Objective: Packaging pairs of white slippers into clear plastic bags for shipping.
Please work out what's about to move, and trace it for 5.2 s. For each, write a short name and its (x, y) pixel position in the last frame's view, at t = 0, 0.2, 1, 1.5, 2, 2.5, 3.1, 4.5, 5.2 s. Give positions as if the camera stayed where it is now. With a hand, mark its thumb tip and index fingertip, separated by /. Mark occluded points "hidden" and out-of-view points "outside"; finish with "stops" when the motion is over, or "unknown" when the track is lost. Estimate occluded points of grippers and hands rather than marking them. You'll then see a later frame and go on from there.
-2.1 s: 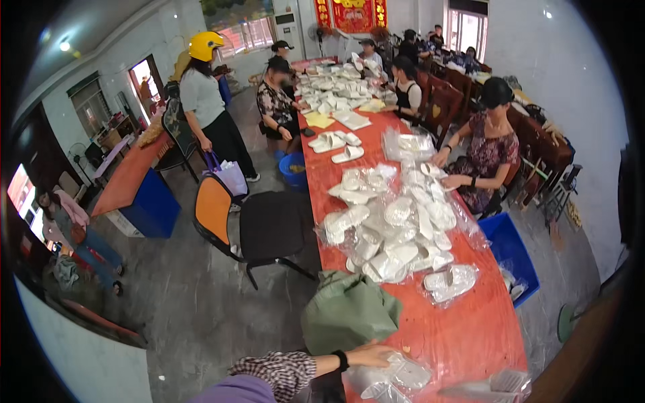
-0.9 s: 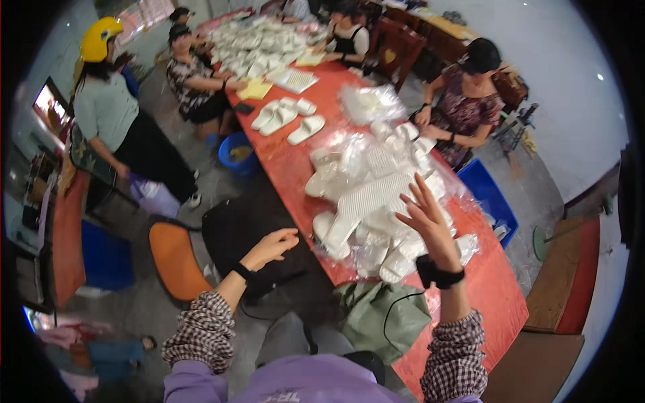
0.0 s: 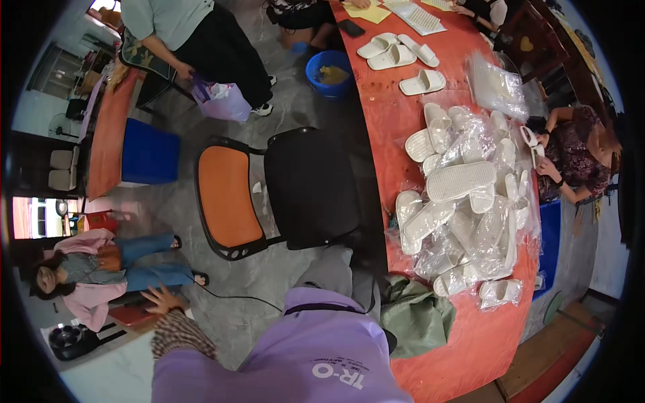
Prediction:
black chair with orange backrest: (287, 191) (287, 191) (287, 191) (287, 191) (287, 191) (287, 191) (287, 191) (287, 191) (321, 184)
left hand: (175, 326)/(164, 316) (132, 239)/(112, 219) (100, 88)/(79, 67) (520, 169)/(533, 164) (433, 209)/(424, 231) (356, 184)/(360, 195) (364, 196)/(370, 202) (313, 171)/(335, 170) (313, 132)/(310, 122)
right hand: (456, 374)/(453, 366) (470, 389)/(470, 382) unknown

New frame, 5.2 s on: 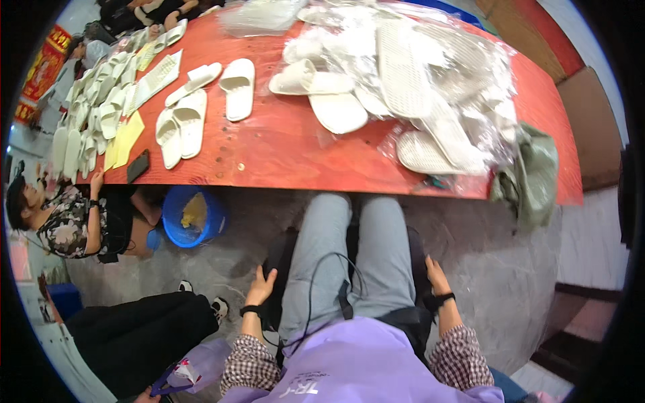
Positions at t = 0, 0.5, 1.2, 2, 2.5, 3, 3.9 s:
black chair with orange backrest: (351, 277) (366, 302) (314, 242) (304, 261) (299, 245) (285, 249) (366, 231)
left hand: (273, 271)/(258, 268) (278, 265)/(275, 281) (291, 223)/(283, 233) (281, 255)/(278, 256) (284, 250)/(281, 249) (277, 253)/(273, 257) (289, 232)/(278, 226)
right hand: (426, 256)/(422, 262) (442, 292)/(434, 298) (441, 286)/(438, 290) (416, 244)/(413, 252) (418, 195)/(414, 199) (409, 194)/(404, 197) (449, 244)/(449, 238)

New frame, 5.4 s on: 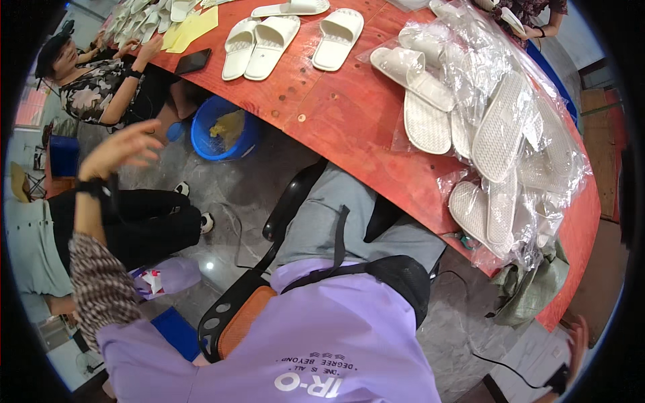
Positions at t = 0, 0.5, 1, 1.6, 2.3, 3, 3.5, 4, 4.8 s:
pair of white slippers: (411, 76) (411, 76) (411, 76) (403, 71) (402, 55) (362, 79) (397, 185) (396, 194) (387, 186)
clear plastic bag: (413, 66) (413, 66) (413, 66) (408, 64) (410, 50) (365, 110) (397, 196) (391, 193) (376, 177)

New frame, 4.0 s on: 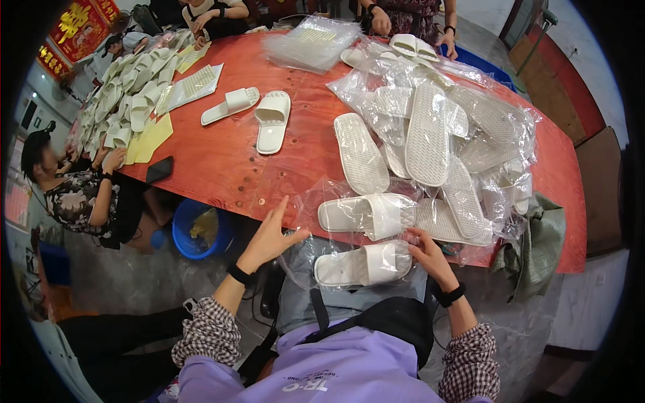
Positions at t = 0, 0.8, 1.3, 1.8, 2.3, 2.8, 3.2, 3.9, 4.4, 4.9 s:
pair of white slippers: (365, 240) (353, 236) (350, 238) (201, 129) (257, 99) stops
clear plastic bag: (348, 240) (332, 231) (329, 224) (359, 212) (351, 230) (391, 257) stops
pair of white slippers: (365, 154) (365, 154) (365, 154) (365, 154) (365, 154) (365, 154) (370, 140) (336, 223) (336, 221) (341, 216)
clear plastic bag: (367, 156) (367, 156) (367, 156) (367, 156) (367, 156) (367, 156) (361, 146) (323, 211) (331, 213) (332, 209)
left hand: (303, 230)/(286, 197) (310, 228)/(312, 220) (317, 243)/(323, 235) (172, 170)/(178, 159) (342, 234)/(354, 212) (376, 190)/(390, 162) (352, 145)/(367, 142) (376, 205)/(389, 208) (320, 235)/(318, 209) (347, 222)/(340, 190)
right hand: (411, 249)/(409, 231) (405, 252)/(405, 222) (411, 249)/(412, 216) (423, 245)/(430, 217) (398, 270)/(412, 233) (408, 272)/(413, 249) (408, 267)/(412, 227) (384, 235)/(384, 215) (391, 228)/(391, 232) (395, 224)/(388, 224)

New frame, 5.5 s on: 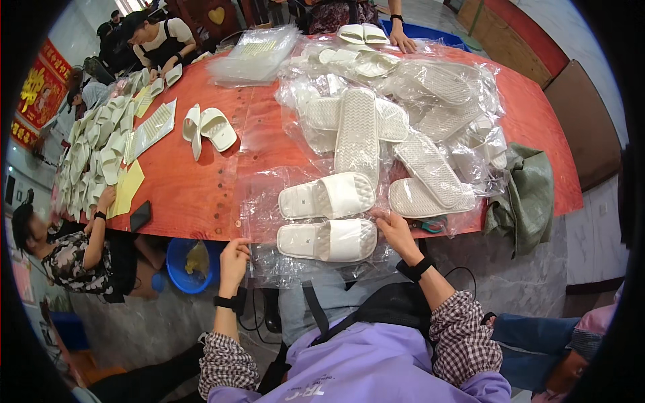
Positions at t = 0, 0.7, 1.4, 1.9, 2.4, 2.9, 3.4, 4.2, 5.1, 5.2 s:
clear plastic bag: (317, 260) (317, 260) (317, 260) (321, 235) (313, 260) stops
pair of white slippers: (326, 218) (319, 229) (201, 182) stops
clear plastic bag: (310, 220) (314, 226) (319, 219) (318, 217) (311, 245) stops
pair of white slippers: (357, 131) (357, 131) (357, 131) (357, 131) (357, 131) (357, 131) (358, 120) (315, 208) (322, 237) (322, 236)
clear plastic bag: (355, 126) (355, 126) (355, 126) (355, 126) (355, 126) (355, 126) (356, 122) (307, 212) (315, 226) (315, 225)
bagged pair of white slippers: (429, 183) (429, 183) (429, 183) (429, 183) (430, 161) stops
left hand: (245, 252)/(250, 240) (279, 223)/(277, 214) (291, 226)/(291, 202) (355, 267)/(359, 233) (355, 272)/(359, 236) (358, 268)/(362, 243) (353, 243)/(350, 216) (284, 211)/(295, 208) (268, 212)/(269, 201) (268, 217)/(268, 209)
right hand: (376, 218)/(372, 215) (378, 212)/(376, 216) (382, 213)/(380, 206) (428, 239)/(424, 230) (431, 206)/(424, 195) (382, 151)/(387, 157) (377, 127)/(379, 125) (376, 237)/(370, 227) (383, 210)/(389, 208) (382, 203)/(389, 203)

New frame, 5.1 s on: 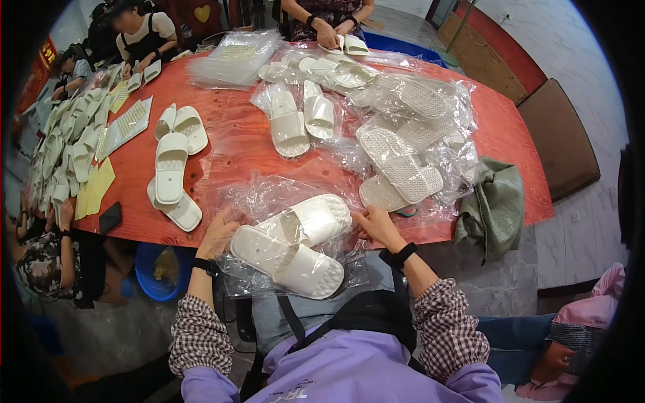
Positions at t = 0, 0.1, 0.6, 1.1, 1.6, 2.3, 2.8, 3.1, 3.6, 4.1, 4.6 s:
pair of white slippers: (294, 245) (294, 244) (291, 243) (291, 232) (293, 224) (291, 236) (294, 244) (295, 242) (295, 242) (293, 242) (200, 232)
left hand: (241, 219)/(241, 207) (240, 224)/(241, 216) (238, 229)/(235, 233) (234, 233)/(237, 229) (234, 230)/(238, 219) (233, 215)/(240, 211) (211, 228)/(214, 217) (229, 237)/(235, 228) (241, 241)/(242, 233) (264, 257)/(265, 247) (160, 250)/(164, 240)
right hand: (355, 220)/(361, 218) (355, 212)/(361, 213) (350, 196)/(352, 189) (338, 174)/(343, 170) (332, 173)/(339, 164) (341, 218)/(353, 224) (351, 236)/(355, 236) (356, 232)/(367, 201) (334, 255)/(337, 222) (331, 262)/(336, 223) (331, 269)/(337, 224)

